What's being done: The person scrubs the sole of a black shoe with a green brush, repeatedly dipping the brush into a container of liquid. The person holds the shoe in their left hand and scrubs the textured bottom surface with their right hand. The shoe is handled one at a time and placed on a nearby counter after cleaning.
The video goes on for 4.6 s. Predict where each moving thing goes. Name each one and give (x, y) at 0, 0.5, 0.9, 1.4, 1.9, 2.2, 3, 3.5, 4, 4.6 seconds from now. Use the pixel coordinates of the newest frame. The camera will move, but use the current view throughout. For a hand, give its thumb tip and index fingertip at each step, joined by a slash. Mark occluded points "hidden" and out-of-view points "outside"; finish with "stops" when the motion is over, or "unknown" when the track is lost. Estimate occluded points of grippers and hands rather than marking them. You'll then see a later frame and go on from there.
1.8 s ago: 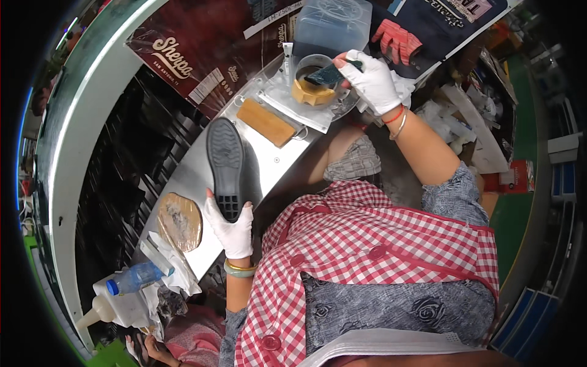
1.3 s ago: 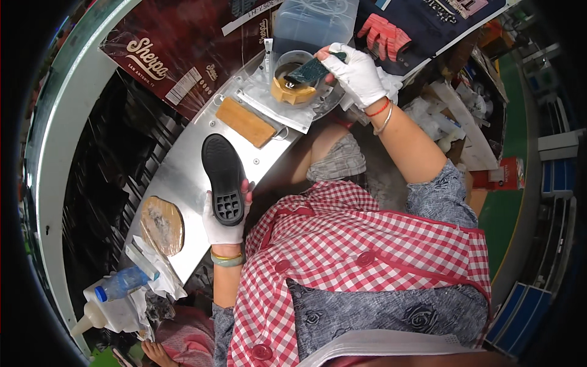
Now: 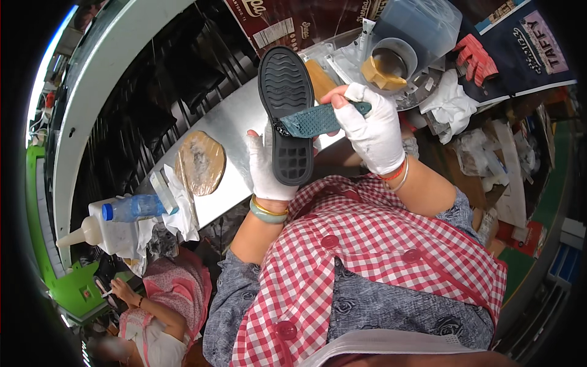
green brush: (318, 120) (314, 142) (312, 154) (299, 168) (278, 177) (278, 176) (406, 55) (408, 63) (401, 71) (295, 129)
black shoe sole: (287, 115) (284, 109) (291, 113) (305, 140) (310, 172) (313, 179) (220, 99) (269, 123) (276, 115) (271, 108)
left hand: (243, 131)/(293, 118) (241, 129)/(281, 104) (244, 129)/(287, 107) (250, 124)/(307, 123) (267, 126)/(308, 128) (268, 122)/(311, 137) (201, 132)/(219, 109) (245, 148)/(268, 135) (251, 145)/(275, 128) (251, 148)/(280, 122)
right hand: (333, 98)/(325, 102) (325, 124)/(320, 127) (321, 137)/(317, 139) (297, 146)/(296, 152) (267, 160)/(272, 164) (270, 158)/(274, 164) (423, 44)/(412, 44) (417, 47)/(409, 50) (422, 58)/(412, 61) (314, 109)/(302, 114)

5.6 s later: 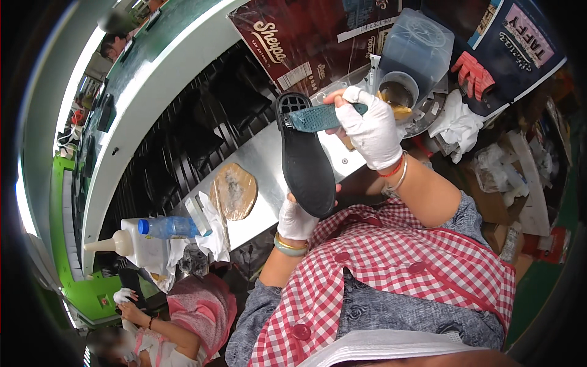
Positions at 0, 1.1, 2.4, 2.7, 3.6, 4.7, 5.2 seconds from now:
green brush: (321, 117) (311, 191) (271, 181) (282, 179) (326, 180) (340, 108) (325, 135)
black shoe sole: (305, 156) (308, 161) (282, 183) (283, 180) (286, 184) (238, 203) (261, 221)
left hand: (287, 195)/(314, 169) (272, 183)/(304, 173) (255, 164)/(270, 180) (255, 161)/(267, 179) (250, 166)/(267, 185) (268, 200)/(231, 166) (230, 220)/(223, 187)
right hand: (335, 100)/(325, 106) (314, 174)/(310, 179) (268, 170)/(271, 173) (281, 169)/(283, 169) (327, 167)/(326, 170) (369, 98)/(355, 94) (349, 115)/(337, 116)

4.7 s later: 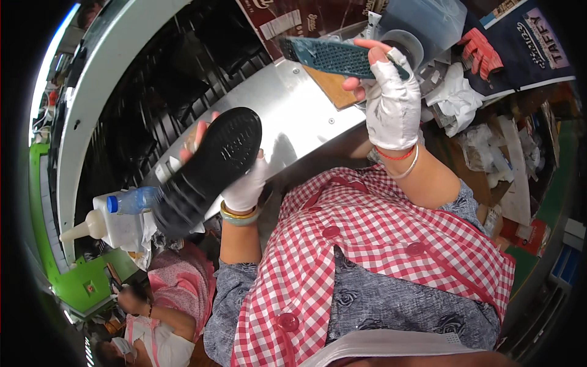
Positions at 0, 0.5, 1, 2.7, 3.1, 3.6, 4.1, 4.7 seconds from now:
green brush: (338, 58) (314, 89) (288, 98) (288, 89) (268, 108) (265, 111) (257, 107) (264, 118)
black shoe sole: (207, 172) (235, 191) (212, 177) hidden hidden hidden hidden hidden
left hand: (243, 167)/(199, 127) (200, 192)/(190, 153) (257, 148)/(182, 139) (336, 139)/(343, 121) (348, 144)/(352, 128) (349, 148)/(348, 133) (289, 137)/(295, 124) (93, 56)/(84, 56)
right hand: (375, 49)/(356, 43) (347, 67)/(330, 68) (308, 81)/(298, 81) (304, 110)/(297, 95) (268, 124)/(274, 127) (272, 136)/(267, 128) (278, 141)/(263, 133) (284, 139)/(269, 133)

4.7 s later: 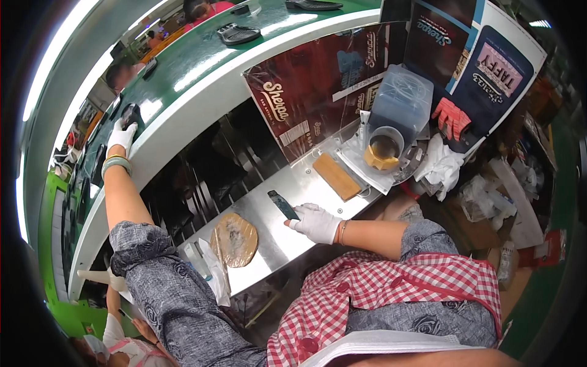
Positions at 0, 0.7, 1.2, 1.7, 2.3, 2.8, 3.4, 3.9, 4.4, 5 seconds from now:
green brush: (285, 208) (311, 199) (357, 185) (368, 148) (401, 138) (395, 143) (366, 178) (341, 198) (332, 221) (329, 232)
black shoe sole: (131, 116) (202, 173) (286, 226) (301, 221) (317, 190) (319, 199) (318, 202) (321, 204) (311, 198) (329, 214)
left hand: (136, 123)/(126, 119) (125, 129)/(123, 120) (304, 247)/(286, 239) (288, 230)/(303, 220) (296, 205)/(316, 195) (299, 211)/(315, 198) (285, 214)/(318, 204) (283, 218)/(321, 204) (279, 213)/(307, 196) (288, 208)/(327, 201)
right hand: (303, 226)/(290, 221) (320, 221)/(314, 219) (367, 188)/(352, 177) (387, 152)/(379, 140) (407, 128)/(404, 127) (405, 129)/(401, 130) (387, 154)/(381, 160) (351, 178)/(347, 183) (339, 206)/(337, 208) (329, 216)/(329, 220)

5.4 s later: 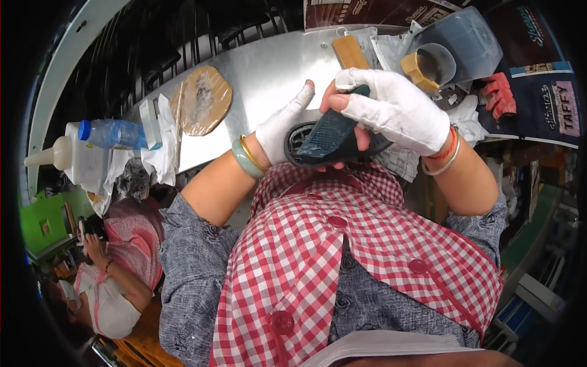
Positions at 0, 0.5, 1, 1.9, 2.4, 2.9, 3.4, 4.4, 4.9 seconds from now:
green brush: (330, 130) (334, 134) (438, 73) (406, 84) (371, 85) (394, 55) (364, 91) (274, 117) (270, 104)
black shoe sole: (339, 140) (337, 152) (296, 55) (327, 67) (335, 69) (336, 75) (332, 77) (285, 121) (277, 114)
left hand: (310, 80)/(352, 108) (303, 81)/(341, 121) (261, 66)/(277, 51) (290, 77)/(327, 74) (298, 81)/(342, 80) (300, 99)/(336, 90) (296, 92)/(337, 89) (253, 93)/(285, 101) (247, 83)/(270, 105)
right hand: (332, 102)/(327, 110) (342, 110)/(336, 120) (472, 68)/(455, 65) (445, 72)/(429, 72) (397, 71)/(382, 72) (419, 49)/(406, 46) (393, 75)/(378, 79) (279, 89)/(274, 102) (268, 79)/(268, 92)

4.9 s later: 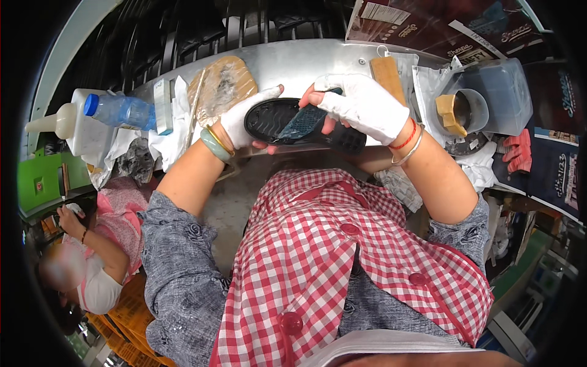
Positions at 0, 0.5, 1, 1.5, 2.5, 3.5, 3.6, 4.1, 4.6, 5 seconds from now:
green brush: (305, 121) (344, 122) (340, 105) (404, 97) (389, 117) (317, 101) (324, 96) (368, 96) (381, 94) (365, 100)
black shoe sole: (303, 125) (303, 121) (327, 96) (316, 93) (279, 126) (297, 130) (294, 127) (294, 130) (326, 134) (330, 135)
left hand: (278, 86)/(297, 112) (282, 78)/(296, 119) (278, 82)/(315, 96) (296, 120)/(321, 86) (340, 144)/(312, 82) (262, 118)/(311, 122) (260, 117)/(307, 121) (262, 123)/(305, 126) (317, 156)/(324, 124) (326, 160)/(325, 123)
right hand: (310, 95)/(304, 106) (355, 99)/(349, 107) (355, 126)/(345, 111) (433, 92)/(420, 82) (407, 108)/(399, 107) (333, 102)/(324, 93) (343, 99)/(336, 91) (379, 95)/(375, 91) (399, 87)/(393, 85) (378, 91)/(371, 91)

